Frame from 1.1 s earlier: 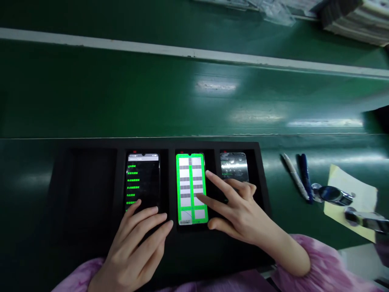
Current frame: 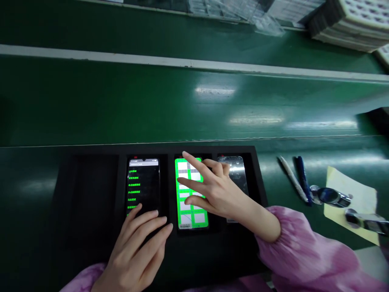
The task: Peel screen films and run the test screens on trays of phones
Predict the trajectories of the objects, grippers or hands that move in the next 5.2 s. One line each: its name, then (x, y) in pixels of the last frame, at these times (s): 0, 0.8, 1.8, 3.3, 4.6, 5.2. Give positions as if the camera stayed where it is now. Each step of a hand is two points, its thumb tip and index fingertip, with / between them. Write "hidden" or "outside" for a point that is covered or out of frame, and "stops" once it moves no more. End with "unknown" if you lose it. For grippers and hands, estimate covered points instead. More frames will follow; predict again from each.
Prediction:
left hand: (158, 235)/(171, 226) (157, 234)/(172, 226) (154, 245)/(171, 240) (121, 219)/(120, 203) (129, 220)/(127, 206) (134, 225)/(138, 211)
right hand: (184, 201)/(181, 180) (192, 179)/(186, 165) (215, 204)/(203, 185) (261, 225)/(243, 210) (251, 209)/(242, 196) (251, 209)/(242, 195)

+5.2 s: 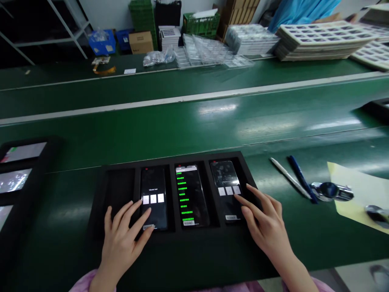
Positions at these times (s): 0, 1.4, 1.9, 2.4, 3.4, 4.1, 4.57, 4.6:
left hand: (147, 223)/(150, 210) (147, 221)/(150, 210) (146, 217)/(135, 198) (153, 222)/(136, 199) (152, 223)/(138, 200) (149, 225)/(138, 204) (149, 226)/(139, 207) (150, 226)/(140, 208)
right hand: (245, 206)/(236, 195) (204, 219)/(198, 209) (202, 219)/(196, 209) (201, 217)/(196, 209) (201, 214)/(196, 205) (259, 218)/(242, 202) (205, 224)/(198, 207) (209, 224)/(200, 208)

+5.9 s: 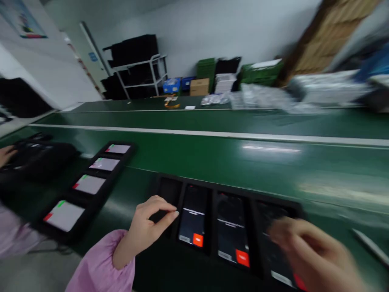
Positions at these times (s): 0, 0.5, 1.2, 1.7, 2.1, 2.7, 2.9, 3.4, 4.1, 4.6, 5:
left hand: (174, 211)/(173, 210) (253, 222)/(249, 200) (257, 227)/(266, 224) (246, 217)/(260, 227) (248, 225)/(259, 234) (190, 213)/(196, 213) (155, 193)/(151, 187) (161, 221)/(158, 204) (176, 235)/(179, 218) (176, 245)/(179, 227) (175, 252)/(180, 237)
right hand: (279, 221)/(266, 234) (300, 216)/(255, 210) (290, 238)/(265, 235) (268, 223)/(257, 236) (257, 229)/(254, 231) outside/(316, 290) outside outside/(283, 280) (236, 277)/(230, 260) (294, 274)/(278, 258) (300, 277)/(281, 263)

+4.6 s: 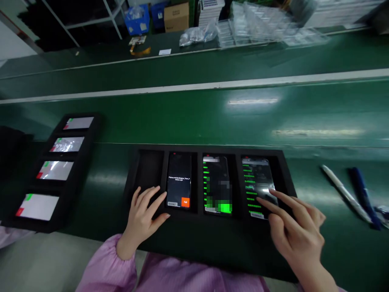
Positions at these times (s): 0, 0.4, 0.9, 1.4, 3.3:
left hand: (165, 210)/(165, 194) (165, 216)/(167, 203) (176, 170)/(173, 160) (207, 180)/(208, 173) (83, 205)/(91, 189)
right hand: (270, 210)/(257, 200) (273, 211)/(259, 203) (258, 172)/(252, 165) (263, 172)/(248, 169) (194, 165)/(201, 169)

